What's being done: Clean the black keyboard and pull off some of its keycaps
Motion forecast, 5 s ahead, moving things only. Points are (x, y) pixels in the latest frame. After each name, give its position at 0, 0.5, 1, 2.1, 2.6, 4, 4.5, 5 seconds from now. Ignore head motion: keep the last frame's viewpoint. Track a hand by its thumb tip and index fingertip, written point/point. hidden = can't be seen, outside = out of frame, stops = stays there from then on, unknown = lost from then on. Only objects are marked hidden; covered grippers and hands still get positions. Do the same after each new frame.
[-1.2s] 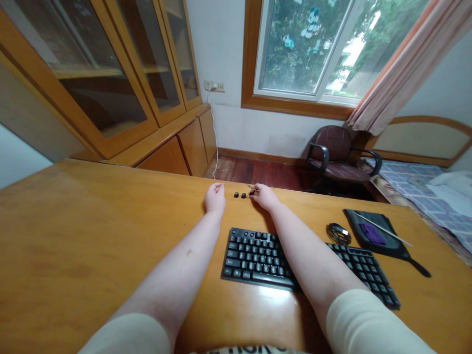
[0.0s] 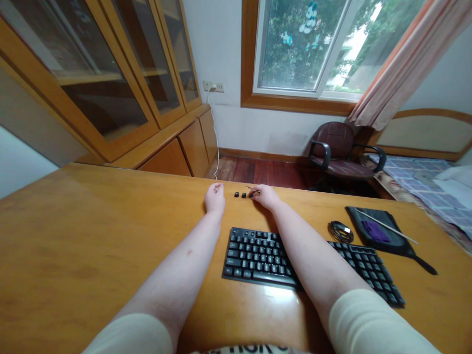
wire keycap puller: (254, 191) (254, 191) (254, 191) (252, 191) (251, 191) (266, 211) (263, 217) (262, 218)
left hand: (222, 185)/(223, 186) (222, 185)/(223, 186) (222, 186)/(223, 186) (223, 185)/(223, 186) (223, 186)/(224, 186) (252, 207)/(257, 203) (256, 236)/(258, 232) (256, 236)/(258, 234)
right hand: (254, 198)/(250, 195) (254, 198)/(252, 196) (253, 198)/(249, 189) (250, 197)/(248, 188) (250, 197)/(247, 189) (261, 216)/(259, 218) (259, 221)/(258, 224) (258, 224)/(257, 227)

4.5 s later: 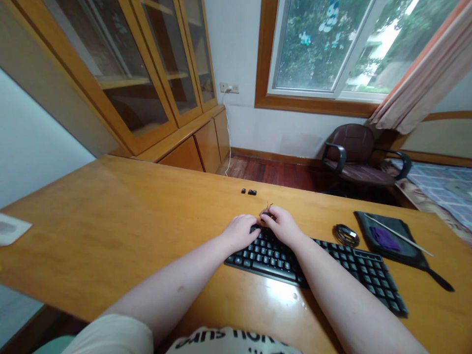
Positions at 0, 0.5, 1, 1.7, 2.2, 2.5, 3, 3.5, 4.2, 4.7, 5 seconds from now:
wire keycap puller: (266, 212) (266, 214) (272, 208) (273, 206) (272, 207) (274, 206) (277, 205) (268, 212) (268, 182) (265, 190) (264, 189)
black keycap: hidden hidden (260, 221) (258, 216) (257, 217) (257, 214) (255, 210) (258, 216) (262, 185) (260, 193) (259, 194)
left hand: (259, 231)/(261, 227) (259, 230)/(261, 229) (262, 225)/(264, 224) (261, 222)/(263, 216) (260, 222)/(264, 217) (261, 220)/(263, 214) (257, 215)/(255, 208) (258, 222)/(255, 215) (245, 200)/(246, 204) stops
right hand: (262, 216)/(261, 219) (261, 218)/(260, 222) (268, 208)/(267, 214) (269, 207)/(267, 210) (267, 208)/(264, 212) (270, 205)/(267, 209) (271, 207)/(267, 207) (260, 220)/(257, 215) (264, 187)/(263, 185) (261, 196)/(261, 194) (261, 196)/(260, 193)

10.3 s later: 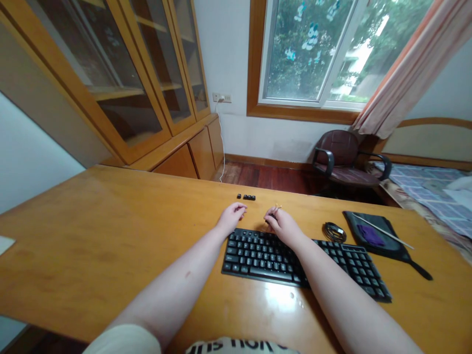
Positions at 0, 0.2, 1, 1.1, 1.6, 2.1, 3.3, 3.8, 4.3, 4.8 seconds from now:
wire keycap puller: (274, 212) (271, 217) (269, 220) (270, 220) (277, 215) (274, 218) (287, 207) (273, 218) (277, 178) (266, 193)
black keycap: hidden hidden hidden hidden (263, 224) (259, 226) (261, 223) (262, 221) (267, 186) (260, 198)
left hand: (247, 210)/(248, 210) (263, 238)/(266, 224) (265, 237)/(265, 235) (265, 236)/(266, 233) (264, 230)/(265, 223) (263, 230)/(265, 228) (261, 227)/(264, 219) (260, 226)/(261, 211) (263, 230)/(265, 224) (263, 231)/(266, 227)
right hand: (265, 217)/(265, 221) (262, 220)/(263, 224) (262, 224)/(264, 227) (264, 223)/(265, 226) (272, 214)/(268, 222) (269, 219)/(265, 224) (280, 207)/(275, 209) (263, 225)/(262, 220) (269, 190)/(270, 187) (261, 200)/(261, 198)

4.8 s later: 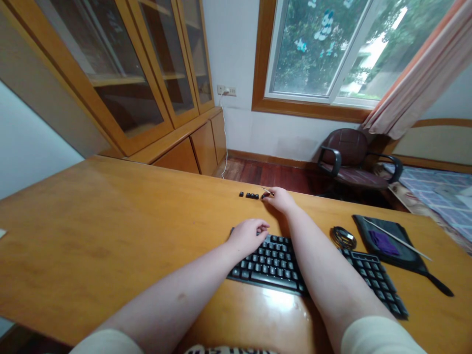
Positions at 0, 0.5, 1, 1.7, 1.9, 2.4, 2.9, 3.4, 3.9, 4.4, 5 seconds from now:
wire keycap puller: (270, 192) (266, 193) (266, 192) (287, 177) (291, 214) (284, 221) (278, 223) (279, 227) (288, 219) (283, 220) (285, 217)
left hand: (266, 233)/(269, 229) (266, 233)/(269, 229) (266, 233)/(270, 230) (274, 243)/(273, 232) (275, 247)/(272, 233) (268, 248)/(267, 234) (271, 243)/(273, 236) (272, 240)/(270, 238) (272, 234)/(271, 225) (269, 232)/(273, 226) (274, 239)/(272, 228)
right hand: (265, 199)/(265, 197) (263, 199)/(263, 197) (263, 199)/(263, 197) (280, 182)/(273, 187) (286, 208)/(284, 219) (277, 223)/(277, 226) (271, 227)/(271, 232) (271, 231)/(270, 232) (282, 218)/(275, 223) (276, 223)/(271, 227) (284, 215)/(281, 218)

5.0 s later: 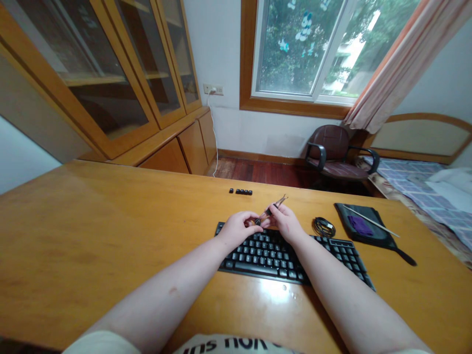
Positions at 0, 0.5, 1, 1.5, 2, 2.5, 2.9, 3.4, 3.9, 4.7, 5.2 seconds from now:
wire keycap puller: (271, 208) (269, 210) (273, 209) (270, 215) (269, 216) (266, 176) (261, 190) (260, 190) (279, 177) (269, 214) (262, 234)
black keycap: (257, 222) (256, 224) (255, 221) (256, 217) (257, 222) (259, 182) (257, 194) stops
left hand: (262, 230)/(260, 221) (264, 232)/(257, 227) (261, 227)/(254, 224) (256, 223)/(254, 215) (259, 230)/(256, 215) (258, 226)/(259, 222) (258, 224)/(259, 223) (257, 224)/(260, 223) (261, 229)/(261, 224) (259, 241)/(258, 232) (259, 239)/(257, 238)
right hand: (270, 206)/(268, 210) (269, 206)/(267, 211) (274, 202)/(273, 208) (258, 223)/(256, 216) (259, 224)/(258, 221) (260, 185)/(259, 183) (256, 195)/(257, 193) (256, 195)/(257, 192) (273, 176)/(268, 178) (263, 217)/(264, 222) (256, 239)/(255, 236)

